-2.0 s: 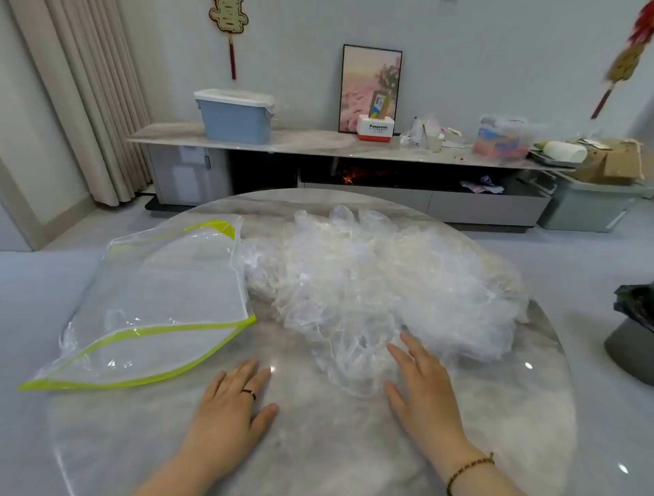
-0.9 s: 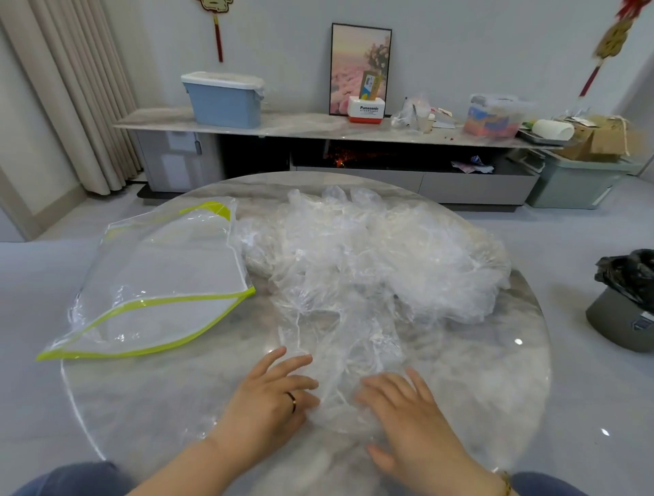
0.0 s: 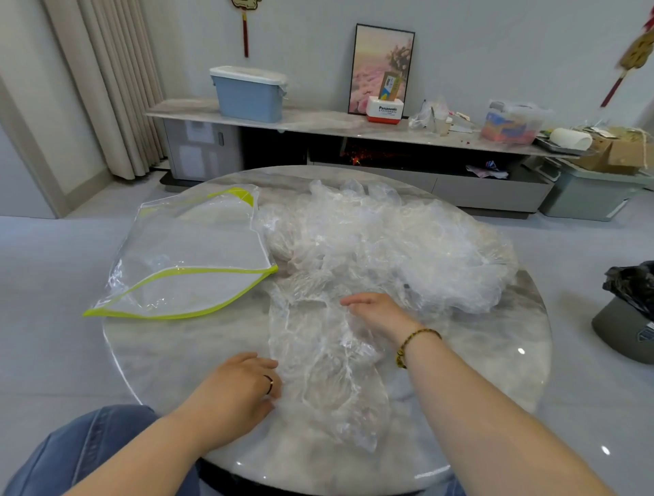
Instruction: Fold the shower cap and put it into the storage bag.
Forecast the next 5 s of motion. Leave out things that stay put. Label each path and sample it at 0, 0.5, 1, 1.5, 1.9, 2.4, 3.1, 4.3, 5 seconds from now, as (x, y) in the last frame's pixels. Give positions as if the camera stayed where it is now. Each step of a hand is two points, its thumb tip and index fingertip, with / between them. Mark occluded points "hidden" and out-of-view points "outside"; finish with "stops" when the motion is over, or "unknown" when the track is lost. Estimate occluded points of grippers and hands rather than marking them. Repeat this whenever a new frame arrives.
clear plastic shower cap: (332, 387) (331, 379) (327, 384) (314, 390) (311, 384) (302, 382) (306, 371) (309, 380) (293, 374)
clear plastic shower cap: (307, 312) (378, 315) (392, 321) stops
left hand: (262, 432)/(263, 422) (271, 401)/(255, 413) (274, 418)/(255, 421) (290, 346)/(278, 356) (250, 338)/(255, 334) (260, 461)/(286, 368) (257, 341)/(255, 348) (307, 360)/(296, 323) (264, 368)/(258, 336)
right hand: (352, 307)/(337, 303) (413, 295)/(415, 280) (391, 372)/(386, 371) (353, 369)/(358, 380) (375, 359)/(376, 371) (347, 457)/(335, 400) (355, 361)/(351, 358) (322, 392)/(317, 363) (340, 361)/(325, 338)

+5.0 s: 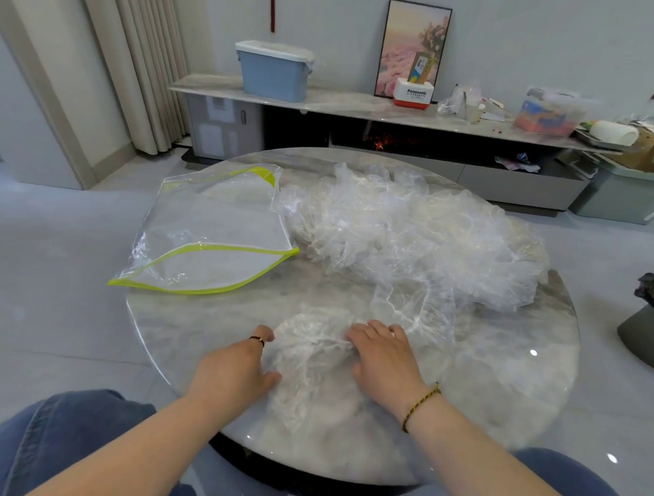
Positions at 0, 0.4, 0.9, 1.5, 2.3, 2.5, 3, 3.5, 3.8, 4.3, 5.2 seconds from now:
clear plastic shower cap: (310, 358) (314, 353) (318, 353) (318, 346) (328, 336) (331, 336) (326, 337) (334, 330) (332, 328) (329, 327) (337, 323)
left hand: (282, 350)/(277, 317) (287, 363)/(310, 366) (307, 395)/(310, 352) (306, 340)/(297, 332) (297, 399)/(327, 358) (299, 371)/(326, 349) (323, 331)/(316, 325) (332, 312)/(327, 312) (328, 345)/(314, 338) (331, 334)/(327, 293) (327, 315)/(320, 317)
right hand: (357, 349)/(343, 325) (308, 435)/(297, 399) (333, 384)/(340, 409) (336, 337)/(348, 349) (326, 389)/(330, 348) (327, 373)/(330, 340) (342, 330)/(341, 326) (339, 309)/(346, 299) (339, 320)/(338, 294) (328, 337)/(320, 342) (348, 311)/(378, 290)

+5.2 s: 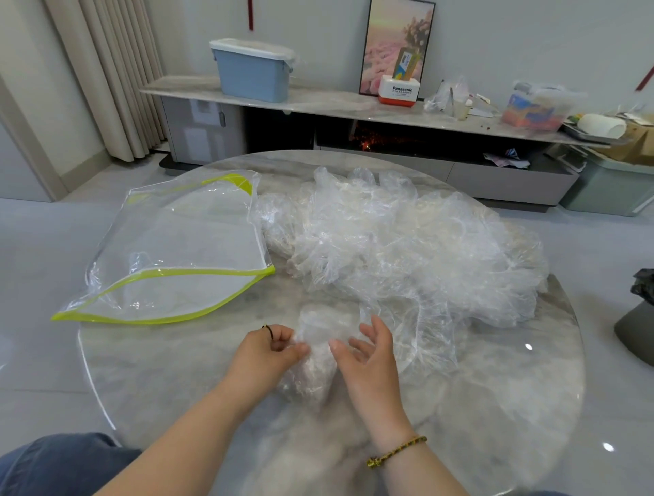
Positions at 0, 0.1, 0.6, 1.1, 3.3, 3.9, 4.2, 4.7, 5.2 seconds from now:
clear plastic shower cap: (319, 353) (318, 349) (308, 354) (283, 364) (161, 276) (150, 264) (146, 255) (144, 219) (144, 219)
clear storage bag with yellow-green zipper: (179, 248) (179, 248) (179, 248) (181, 268) (234, 300) (232, 297) (235, 287) (224, 289) (178, 271)
left hand: (307, 344)/(299, 348) (309, 342)/(305, 343) (155, 307)/(156, 282) (203, 304)/(210, 292) (113, 254)/(117, 272) (124, 255)/(108, 276) (135, 263)/(125, 268) (122, 225)/(106, 223) (228, 346)/(224, 314)
right hand: (330, 339)/(364, 310) (322, 342)/(329, 331) (311, 337)/(310, 353) (287, 345)/(284, 362) (146, 260)/(150, 261) (137, 250)/(130, 250) (148, 239)/(154, 232) (181, 261)/(177, 270) (260, 384)/(252, 356)

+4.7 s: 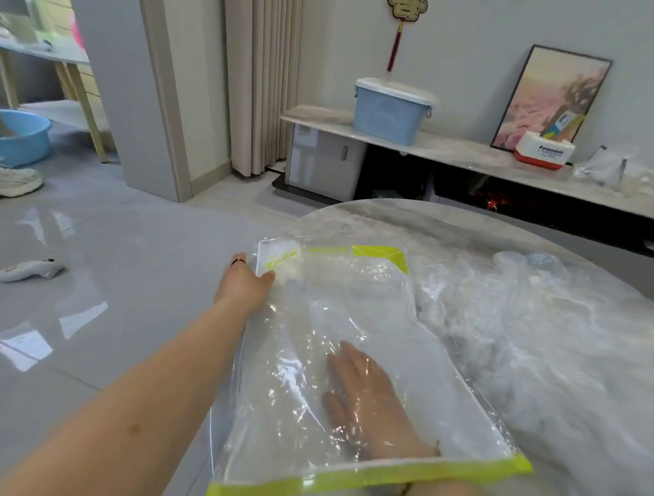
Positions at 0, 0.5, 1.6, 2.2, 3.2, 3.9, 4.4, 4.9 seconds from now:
clear storage bag with yellow-green zipper: (347, 363) (360, 381) (377, 406) stops
left hand: (269, 271)/(251, 261) outside/(408, 462) outside outside outside outside outside outside
right hand: (343, 348)/(325, 348) outside outside outside outside outside outside outside

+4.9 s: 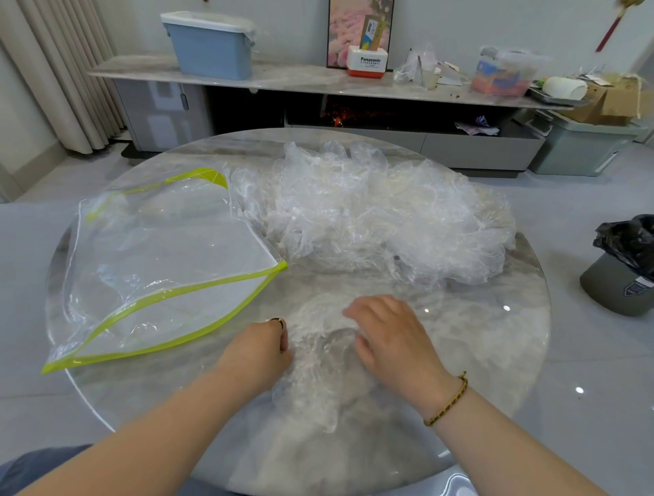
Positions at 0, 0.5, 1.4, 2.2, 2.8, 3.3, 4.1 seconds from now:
clear plastic shower cap: (319, 358) (323, 343) (326, 323) (329, 318) (322, 347) (338, 341) (331, 341)
left hand: (286, 341)/(282, 346) (305, 393)/(323, 361) (311, 332)/(309, 315) (300, 343)/(331, 317) (303, 308)/(301, 296) (331, 352)/(327, 331) (317, 334)/(316, 306)
right hand: (357, 337)/(341, 316) (340, 411)/(321, 405) (341, 327)/(339, 301) (331, 358)/(322, 340) (351, 333)/(344, 324) (351, 336)/(338, 322) (344, 326)/(346, 291)

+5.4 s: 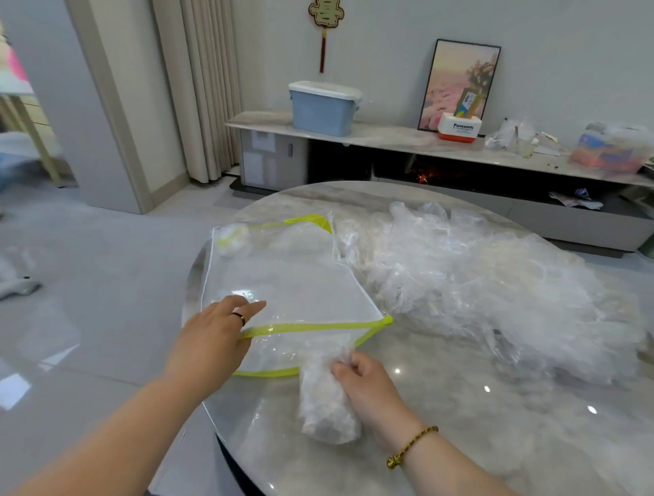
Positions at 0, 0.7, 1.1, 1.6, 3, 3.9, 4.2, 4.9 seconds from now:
clear plastic shower cap: (327, 394) (268, 316) (274, 302) (256, 263) (264, 243) stops
clear plastic shower cap: hidden hidden hidden hidden hidden (468, 290) (478, 310) (455, 404)
clear storage bag with yellow-green zipper: (286, 295) (286, 325) (299, 327) (301, 319) (289, 319) (282, 297) stops
left hand: (248, 352)/(266, 308) (187, 291)/(190, 298) (218, 310)/(221, 309) (216, 318)/(212, 318) (214, 281)/(204, 263) (359, 319)/(343, 295) (416, 370)/(421, 307) (396, 430)/(392, 446)
right hand: (331, 366)/(339, 378) (285, 305)/(291, 316) (294, 296)/(302, 292) (275, 254)/(271, 253) (297, 340)/(294, 365) (480, 293)/(473, 281) (509, 320)/(490, 319) (488, 482)/(466, 462)

